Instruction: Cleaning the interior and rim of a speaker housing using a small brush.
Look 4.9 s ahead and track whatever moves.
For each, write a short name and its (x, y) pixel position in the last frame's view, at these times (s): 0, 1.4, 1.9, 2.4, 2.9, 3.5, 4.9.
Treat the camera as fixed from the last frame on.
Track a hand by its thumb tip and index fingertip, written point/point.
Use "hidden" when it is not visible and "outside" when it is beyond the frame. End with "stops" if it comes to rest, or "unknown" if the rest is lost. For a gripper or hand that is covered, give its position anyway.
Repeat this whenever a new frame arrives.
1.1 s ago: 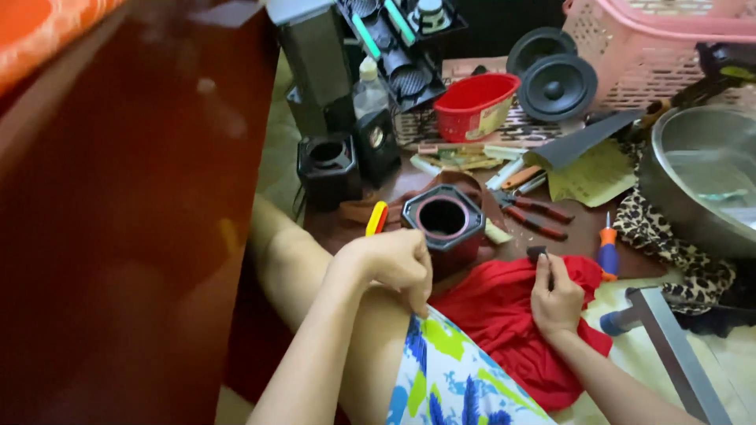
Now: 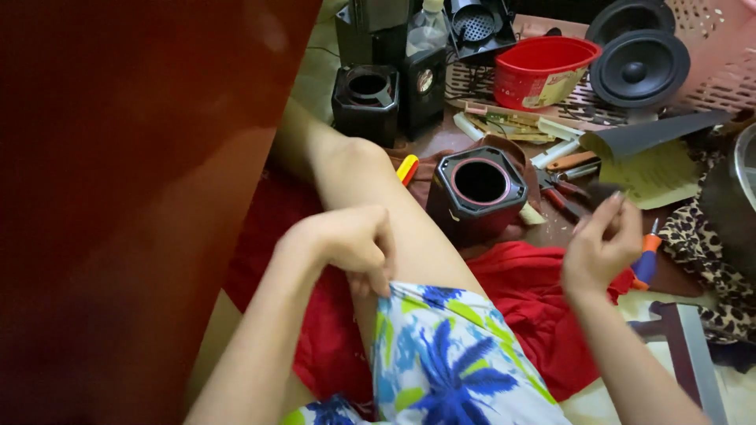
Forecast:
black speaker housing with red-rimmed opening: (477, 192) (453, 202) (447, 208) (440, 220) (443, 237) (435, 241) (416, 239)
small folded piece of sandpaper: (606, 194) (518, 149) (482, 175) (483, 173) (486, 184) (480, 187) (422, 191)
left hand: (374, 292)/(377, 288) (474, 244)/(434, 149) (462, 244)/(426, 162) (460, 250)/(430, 168) (448, 267)/(441, 179) (446, 270)/(436, 179) (434, 264)/(398, 179)
right hand: (616, 198)/(598, 197) (519, 151)/(517, 140) (464, 183)/(475, 162) (468, 190)/(487, 157) (470, 206)/(489, 168) (465, 210)/(481, 171) (427, 210)/(414, 177)

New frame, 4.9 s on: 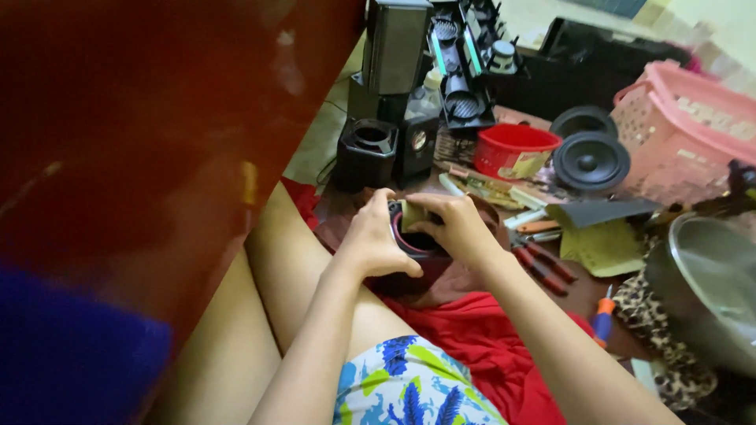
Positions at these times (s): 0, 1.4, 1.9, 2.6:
black speaker housing with red-rimmed opening: (410, 240) (391, 239) stops
small folded piece of sandpaper: (412, 214) (398, 210) stops
left hand: (417, 274)/(393, 201) (401, 269)/(384, 205) (400, 270)/(383, 206) (391, 271)/(379, 206)
right hand: (414, 230)/(407, 201) (396, 224)/(395, 197) (395, 222)/(394, 195) (401, 223)/(397, 194)

